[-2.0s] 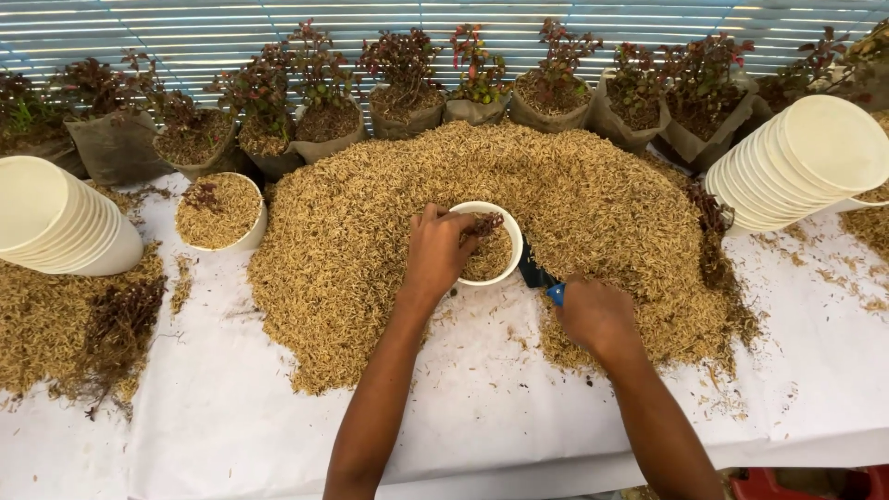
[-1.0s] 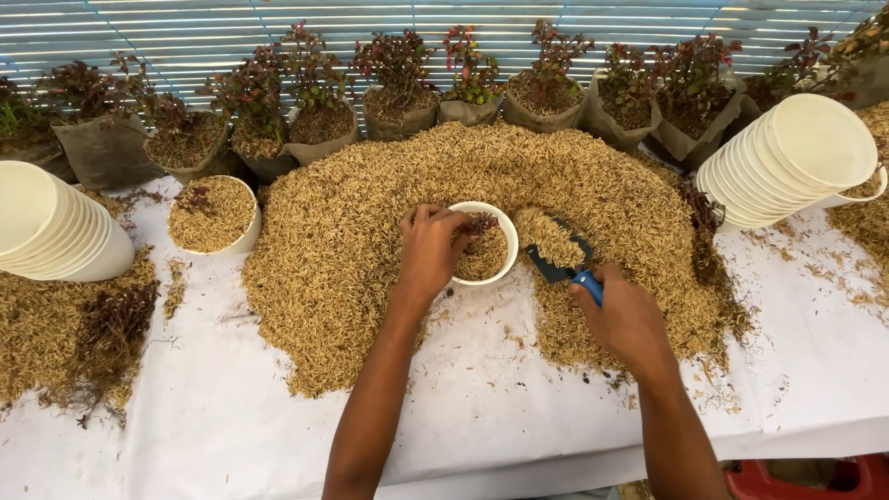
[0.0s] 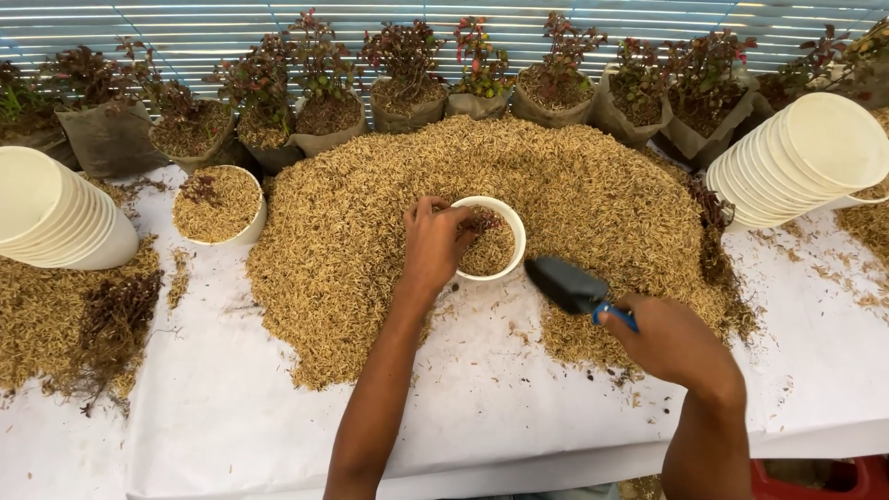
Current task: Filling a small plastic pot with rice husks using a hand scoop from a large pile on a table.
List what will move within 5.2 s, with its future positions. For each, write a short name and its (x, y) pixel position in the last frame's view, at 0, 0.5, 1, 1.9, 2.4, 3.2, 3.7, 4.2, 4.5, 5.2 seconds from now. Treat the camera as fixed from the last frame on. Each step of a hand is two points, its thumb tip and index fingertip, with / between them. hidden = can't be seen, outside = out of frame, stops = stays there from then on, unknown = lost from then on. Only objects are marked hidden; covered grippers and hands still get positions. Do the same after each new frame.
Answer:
hand scoop with blue handle: (578, 292) (552, 262) (578, 251) (570, 284) (551, 261) (551, 297) (517, 288) (576, 313) (555, 279) (564, 256)
left hand: (473, 237)/(476, 214) (466, 238)/(470, 224) (467, 238)/(469, 226) (468, 239)/(470, 224) (469, 238)/(472, 223) (455, 224)/(466, 210) (450, 215)/(459, 209) (456, 227)/(466, 215) stops
right hand: (602, 316)/(619, 337) (552, 289)/(564, 293) (591, 287)/(604, 282) (592, 314)/(600, 318) (550, 286)/(565, 285) (585, 327)/(583, 332) (561, 310)/(568, 342) (610, 336)/(619, 352) (573, 310)/(577, 314) (569, 281)/(581, 280)

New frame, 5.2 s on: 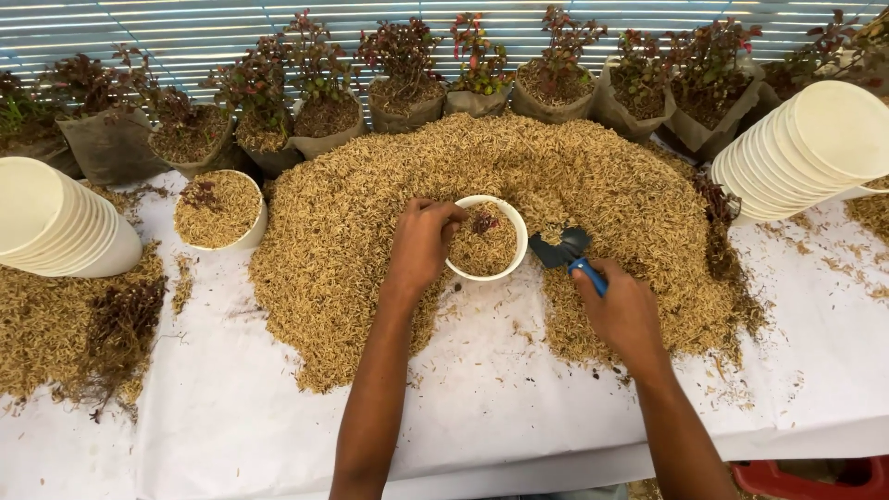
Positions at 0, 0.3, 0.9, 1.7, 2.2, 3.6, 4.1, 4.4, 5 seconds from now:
hand scoop with blue handle: (567, 254) (593, 259) (499, 276) (593, 283) (562, 275) (554, 231) (544, 232) (542, 237) (589, 289)
left hand: (455, 229)/(465, 221) (452, 224)/(466, 215) (432, 207)/(447, 198) (467, 238)/(467, 224) (455, 233)/(461, 226) (484, 246)/(482, 208) (485, 231)/(480, 211) stops
right hand: (571, 280)/(584, 278) (617, 292)/(626, 289) (542, 294)/(533, 308) (624, 314)/(629, 316) (581, 309)/(588, 311) (573, 272)/(588, 260) (567, 273)/(581, 261) (571, 280)/(581, 267) (617, 315)/(627, 321)

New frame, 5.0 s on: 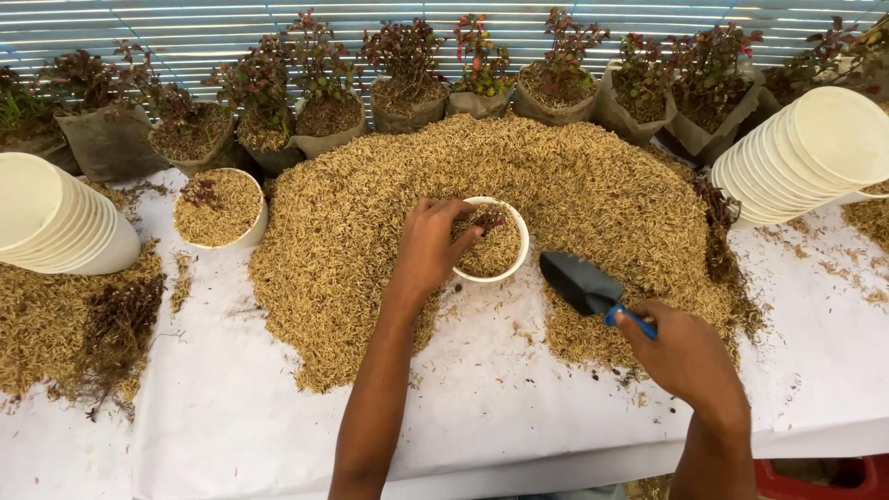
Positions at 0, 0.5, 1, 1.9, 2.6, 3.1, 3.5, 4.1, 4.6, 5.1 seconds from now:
hand scoop with blue handle: (589, 289) (561, 254) (551, 248) (566, 241) (577, 283) (559, 240) (561, 240) (564, 238) (541, 231) (548, 224)
left hand: (482, 234)/(477, 208) (454, 225)/(459, 205) (447, 226)/(453, 211) (449, 230)/(450, 228) (447, 230)/(446, 228) (453, 231)/(453, 231) (455, 226)/(456, 227) (458, 230)/(458, 231) (461, 226)/(462, 225) (459, 236)/(456, 238)
right hand: (618, 316)/(627, 321) (566, 277)/(579, 275) (553, 271)/(563, 267) (594, 283)/(606, 273) (599, 315)/(608, 320) (559, 265)/(571, 261) (568, 266)/(576, 264) (589, 278)/(599, 263) (579, 268)/(584, 257) (584, 264)/(588, 256)

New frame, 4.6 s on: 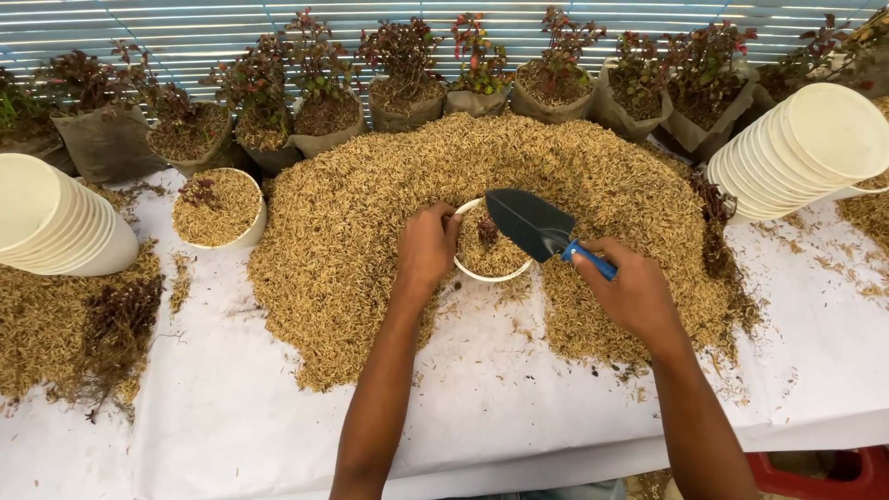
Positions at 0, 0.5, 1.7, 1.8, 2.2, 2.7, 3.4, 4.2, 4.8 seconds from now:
hand scoop with blue handle: (539, 229) (545, 222) (569, 217) (550, 229) (547, 234) (570, 286) (543, 241) (564, 225) (535, 219)
right hand: (577, 265)/(582, 254) (581, 262)/(586, 254) (596, 258)/(600, 257) (583, 268)/(587, 263) (582, 273)/(587, 266) (598, 313)/(603, 318) (551, 264)/(553, 269) (588, 266)/(595, 255) (573, 253)/(574, 245)

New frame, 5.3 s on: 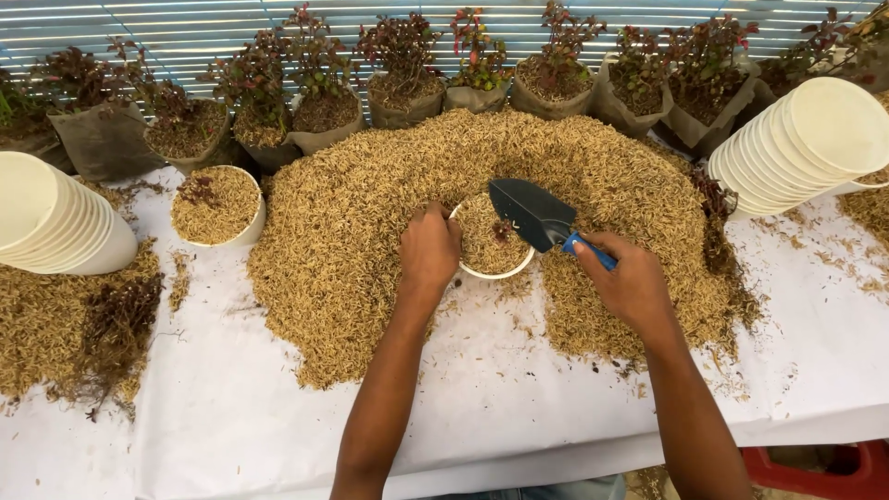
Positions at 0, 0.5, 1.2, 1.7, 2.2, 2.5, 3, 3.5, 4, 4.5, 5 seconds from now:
hand scoop with blue handle: (542, 219) (547, 231) (576, 303) (555, 247) (560, 241) (579, 230) (563, 214) (536, 226) (535, 223) (535, 227) (535, 233)
left hand: (455, 227)/(450, 224) (469, 208)/(464, 204) (453, 213)/(450, 217) (454, 213)/(453, 214) (459, 208)/(456, 210) (456, 223)/(449, 228) (464, 215)/(451, 215) (467, 217)/(452, 216) (482, 232)/(473, 191) (491, 239)/(486, 205) (490, 244)/(485, 199)
right hand: (579, 248)/(582, 245) (585, 265)/(589, 260) (612, 329)/(614, 342) (557, 276)/(570, 277) (562, 268)/(572, 265) (590, 268)/(602, 263) (582, 262)/(591, 255) (557, 275)/(564, 271) (552, 273)/(560, 270) (553, 274)/(560, 270) (551, 285)/(560, 278)

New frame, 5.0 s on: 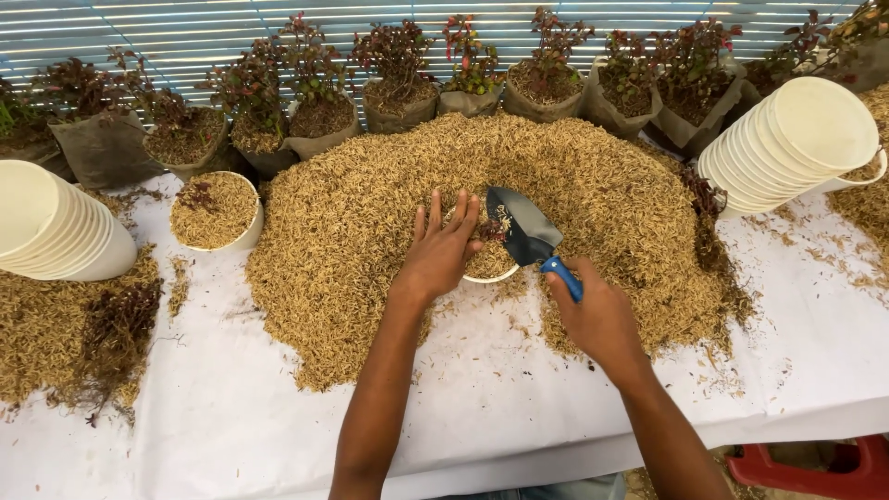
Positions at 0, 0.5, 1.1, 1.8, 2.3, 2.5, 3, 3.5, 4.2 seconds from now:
hand scoop with blue handle: (529, 233) (561, 206) (596, 132) (567, 149) (540, 164) (536, 166) (535, 163) (520, 171) (525, 167)
left hand: (485, 244)/(479, 201) (451, 207)/(448, 211) (453, 215)/(457, 207) (452, 215)/(455, 210) (452, 217)/(454, 210) (452, 217)/(455, 209) (450, 219)/(454, 210) stops
right hand: (545, 284)/(555, 277) (595, 241)/(563, 242) (538, 180)/(545, 148) (540, 161)/(528, 153) (503, 179)/(502, 180) (498, 181)/(496, 183) (497, 183)/(494, 176) (492, 192)/(489, 165) (498, 185)/(498, 162)

